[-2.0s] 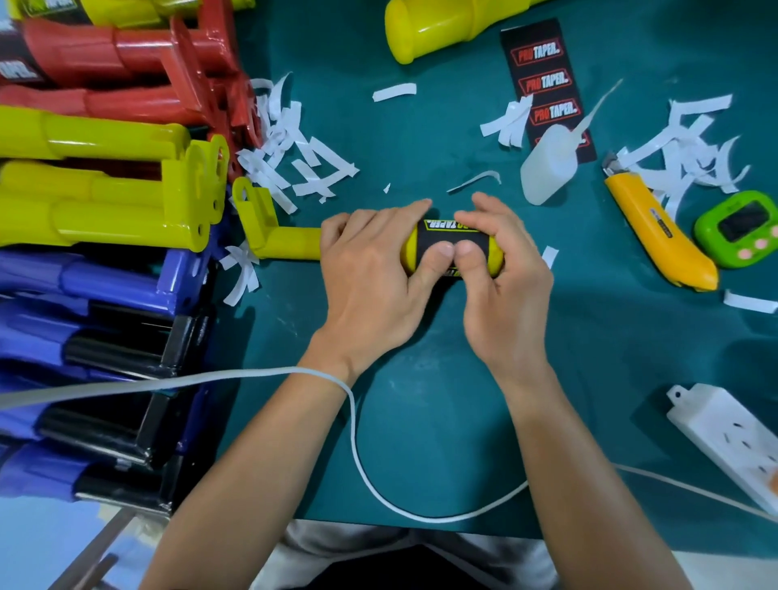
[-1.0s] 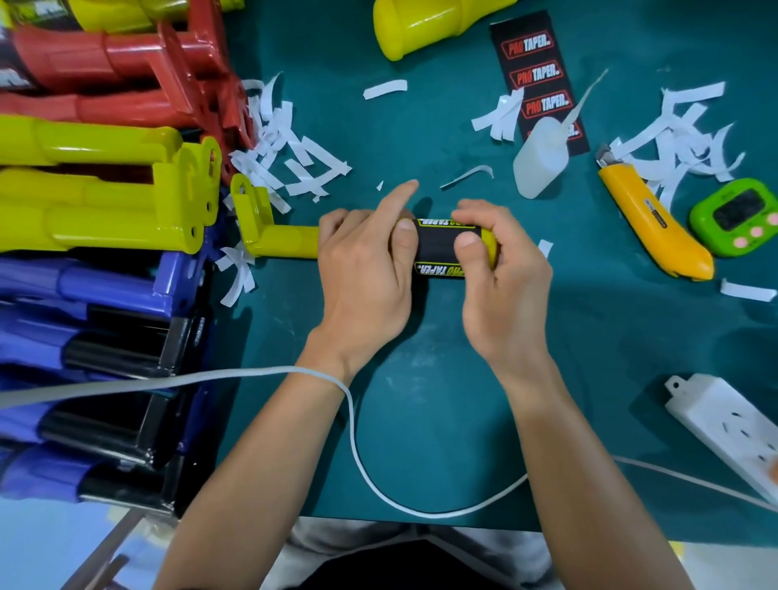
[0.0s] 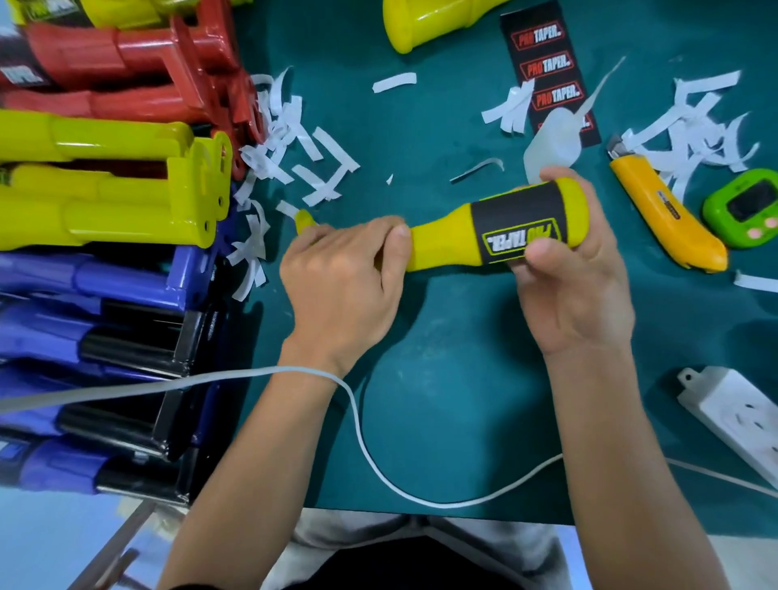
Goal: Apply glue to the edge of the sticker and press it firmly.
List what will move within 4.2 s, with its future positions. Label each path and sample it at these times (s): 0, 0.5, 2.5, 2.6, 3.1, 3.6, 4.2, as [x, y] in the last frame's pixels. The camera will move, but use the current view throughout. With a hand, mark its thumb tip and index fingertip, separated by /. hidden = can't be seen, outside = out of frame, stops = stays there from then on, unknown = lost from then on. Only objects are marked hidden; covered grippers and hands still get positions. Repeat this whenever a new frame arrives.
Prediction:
yellow tool with black sticker: [444, 240] [489, 322] [464, 319] [449, 282] [525, 242] [524, 249] [523, 251]
left hand: [392, 218]/[398, 231] [486, 270]/[457, 182] [415, 195]/[425, 161] [383, 175]/[386, 146] [406, 252]/[420, 194] [402, 242]/[420, 211] [396, 246]/[418, 205]
right hand: [516, 248]/[530, 180] [512, 209]/[482, 192] [451, 258]/[418, 235] [426, 322]/[434, 226] [555, 273]/[532, 219] [504, 232]/[498, 198] [486, 235]/[482, 212]

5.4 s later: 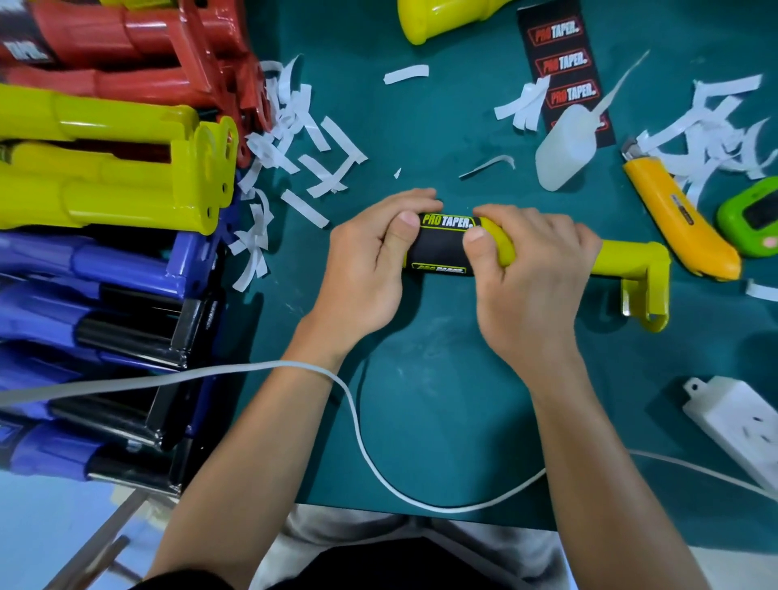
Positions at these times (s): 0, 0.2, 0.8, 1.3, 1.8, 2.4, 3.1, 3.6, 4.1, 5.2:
yellow tool with black sticker: [529, 251] [529, 250] [531, 251] [535, 250] [531, 249] [509, 251] [466, 279] [445, 285] [451, 284] [505, 300]
left hand: [405, 210]/[430, 210] [441, 229]/[440, 206] [439, 233]/[442, 211] [455, 221]/[458, 212] [423, 211]/[447, 210] [370, 165]/[415, 198] [421, 232]/[421, 156] [434, 224]/[360, 162] [442, 249]/[412, 152] [437, 222]/[442, 160]
right hand: [480, 225]/[485, 216] [491, 224]/[484, 208] [495, 225]/[489, 204] [487, 224]/[486, 207] [454, 228]/[481, 217] [458, 264]/[487, 224] [419, 281]/[468, 283] [408, 299]/[433, 280] [428, 313]/[447, 306] [501, 269]/[434, 296]

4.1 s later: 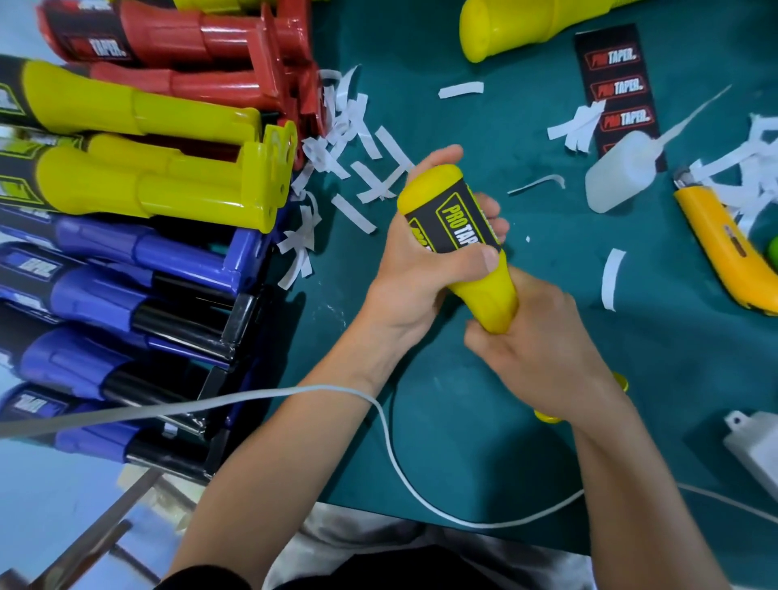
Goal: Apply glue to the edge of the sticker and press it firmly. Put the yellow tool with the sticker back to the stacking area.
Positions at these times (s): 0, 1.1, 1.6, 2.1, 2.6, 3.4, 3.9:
yellow tool with black sticker: [492, 298] [548, 320] [455, 248] [94, 27] [77, 97] [59, 123] [59, 123]
left hand: [500, 264]/[472, 167] [505, 239]/[500, 177] [326, 159]/[309, 123] outside outside [129, 171]/[25, 67] [470, 245]/[473, 186]
right hand: [472, 326]/[495, 320] [561, 288]/[482, 309] [439, 289]/[452, 230] [90, 78]/outside [120, 140]/[71, 47] [439, 247]/[444, 187] [689, 248]/[675, 227]

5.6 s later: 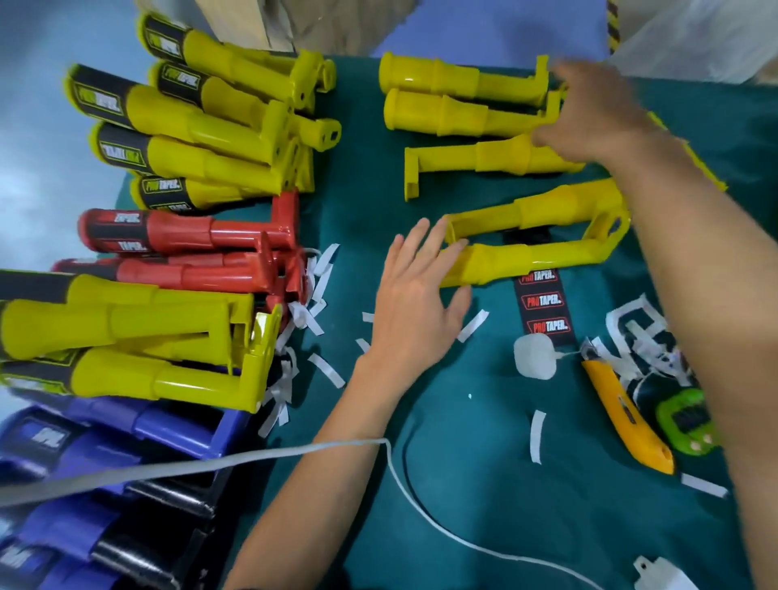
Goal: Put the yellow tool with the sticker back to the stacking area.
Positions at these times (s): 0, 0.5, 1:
plain yellow tool: [496, 156] [494, 161] [501, 200]
plain yellow tool: [472, 119] [462, 128] [464, 173]
plain yellow tool: [462, 81] [455, 100] [448, 145]
left hand: [460, 286]/[455, 244] [441, 288]/[448, 251] [439, 298]/[449, 260]
right hand: [530, 137]/[552, 78] [453, 126]/[490, 95] [541, 141]/[541, 119]

